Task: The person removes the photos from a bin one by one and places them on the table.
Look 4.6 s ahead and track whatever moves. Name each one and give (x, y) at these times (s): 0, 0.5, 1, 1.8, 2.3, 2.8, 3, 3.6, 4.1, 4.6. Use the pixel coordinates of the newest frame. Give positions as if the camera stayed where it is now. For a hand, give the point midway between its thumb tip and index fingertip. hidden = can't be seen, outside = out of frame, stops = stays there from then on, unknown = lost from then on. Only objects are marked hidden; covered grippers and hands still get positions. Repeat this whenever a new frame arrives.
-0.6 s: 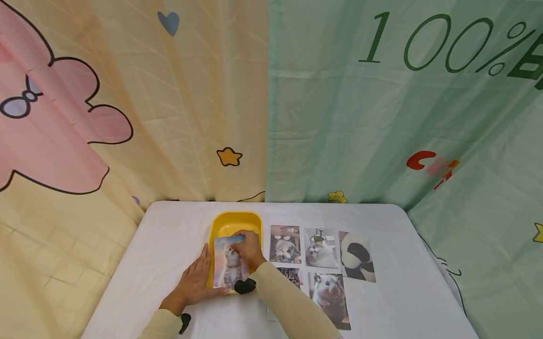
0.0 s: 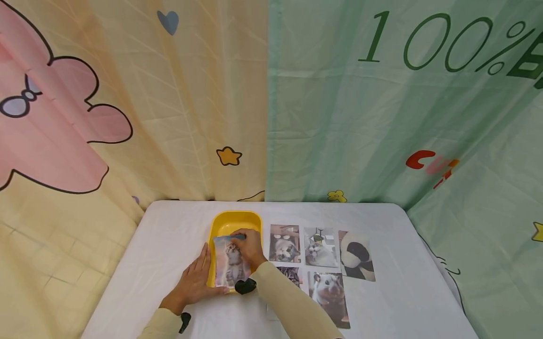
photo of a kitten on a pastel blue and pink background: (231, 262) (232, 263) (239, 258) (283, 257) (335, 281) (373, 312) stops
right hand: (227, 239) (230, 239) (246, 234) (290, 230) (340, 251) (372, 279) (374, 286) (372, 271) (306, 244) (251, 241)

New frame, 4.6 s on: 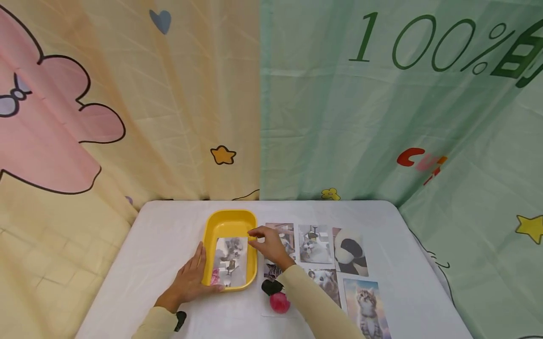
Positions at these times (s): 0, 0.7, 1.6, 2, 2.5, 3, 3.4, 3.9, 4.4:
grey and white animal photo with a pink corner: (230, 262) (227, 262) (225, 266) (226, 265) (225, 261) (232, 252) (256, 246) (322, 262) (386, 285)
right hand: (246, 239) (224, 242) (224, 241) (225, 241) (226, 240) (241, 230) (271, 225) (334, 239) (390, 261)

